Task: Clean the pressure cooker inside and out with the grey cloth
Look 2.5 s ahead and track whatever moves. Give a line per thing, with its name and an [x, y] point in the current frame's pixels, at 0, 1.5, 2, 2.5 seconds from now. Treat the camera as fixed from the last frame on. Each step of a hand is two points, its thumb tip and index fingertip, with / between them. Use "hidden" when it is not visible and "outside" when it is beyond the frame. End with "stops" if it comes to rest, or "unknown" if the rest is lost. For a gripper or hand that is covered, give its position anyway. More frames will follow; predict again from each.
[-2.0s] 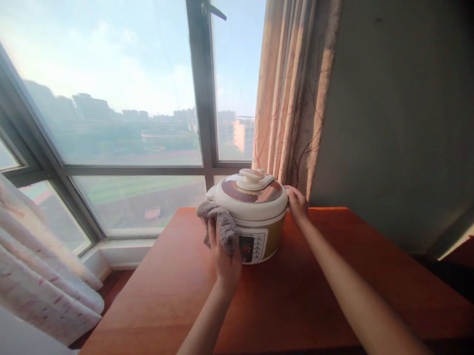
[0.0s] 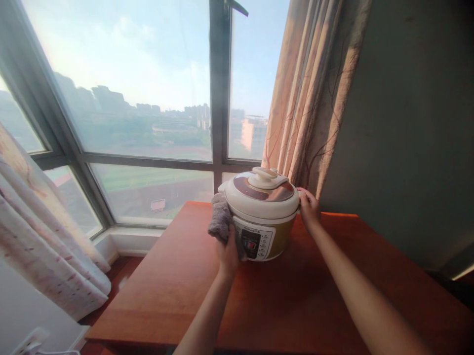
grey cloth: [221, 219] hidden [217, 226] [240, 247]

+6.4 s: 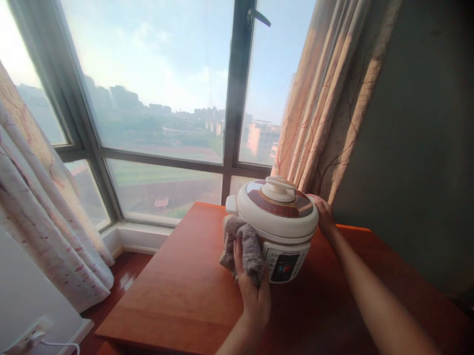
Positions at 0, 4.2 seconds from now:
grey cloth: [244, 247] [242, 215]
left hand: [268, 269]/[253, 243] [257, 233]/[252, 210]

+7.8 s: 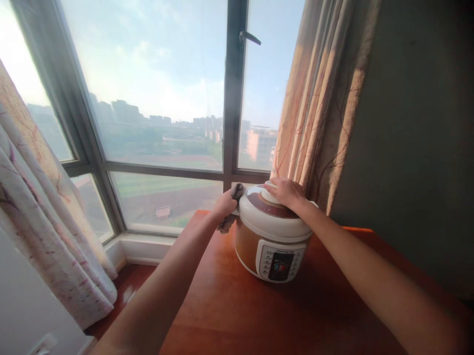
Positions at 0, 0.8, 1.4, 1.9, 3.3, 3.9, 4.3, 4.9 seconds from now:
white and brown cooker lid: [276, 208] [277, 207] [286, 194] [358, 227] [372, 295] stops
left hand: [237, 202]/[241, 197] [236, 203]/[241, 197] [240, 199]/[242, 196] [241, 198]/[242, 196] [240, 197]/[241, 194] [238, 199]/[238, 197] [235, 200]/[235, 198] [251, 200]/[244, 194]
right hand: [264, 185]/[271, 187] [264, 187]/[271, 184] [284, 167]/[287, 168] [357, 197]/[358, 194] [353, 260]/[359, 256] [342, 243]/[343, 239] [308, 206]/[307, 203] [309, 209]/[305, 213]

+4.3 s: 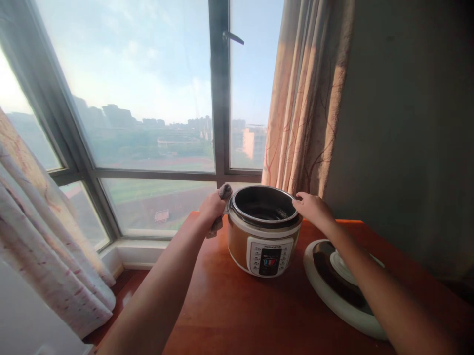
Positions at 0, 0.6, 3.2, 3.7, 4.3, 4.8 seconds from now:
grey cloth: [221, 204] [229, 210] [226, 175] [213, 209] [202, 270] [212, 274]
inner pot with black lining: [264, 205] [267, 205] [262, 177] [264, 209] [257, 284] [260, 281]
left hand: [225, 200]/[225, 197] [240, 199]/[233, 193] [233, 161]/[228, 152] [222, 203]/[211, 193] [213, 266]/[206, 256] [220, 267]/[216, 255]
right hand: [295, 201]/[295, 199] [296, 204]/[293, 208] unknown

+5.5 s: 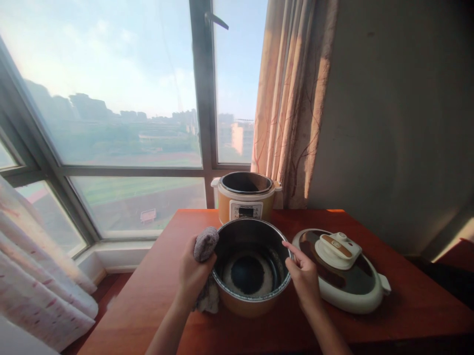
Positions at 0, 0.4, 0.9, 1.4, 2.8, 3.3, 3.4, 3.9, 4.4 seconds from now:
grey cloth: [207, 259] [205, 256] [182, 256] hidden [266, 300] [262, 274] [257, 262] [258, 250] [258, 305]
inner pot with black lining: [250, 263] [250, 262] [245, 262] [250, 277] [238, 255] stops
left hand: [213, 252]/[210, 240] [213, 247]/[211, 236] [185, 236]/[183, 231] unknown
right hand: [287, 258]/[284, 243] [285, 257]/[283, 242] [279, 260]/[276, 248] [279, 259]/[275, 250] [292, 307]/[276, 299] [287, 275]/[274, 264] [278, 254]/[267, 247] [273, 249]/[268, 247] [282, 350]/[275, 322]

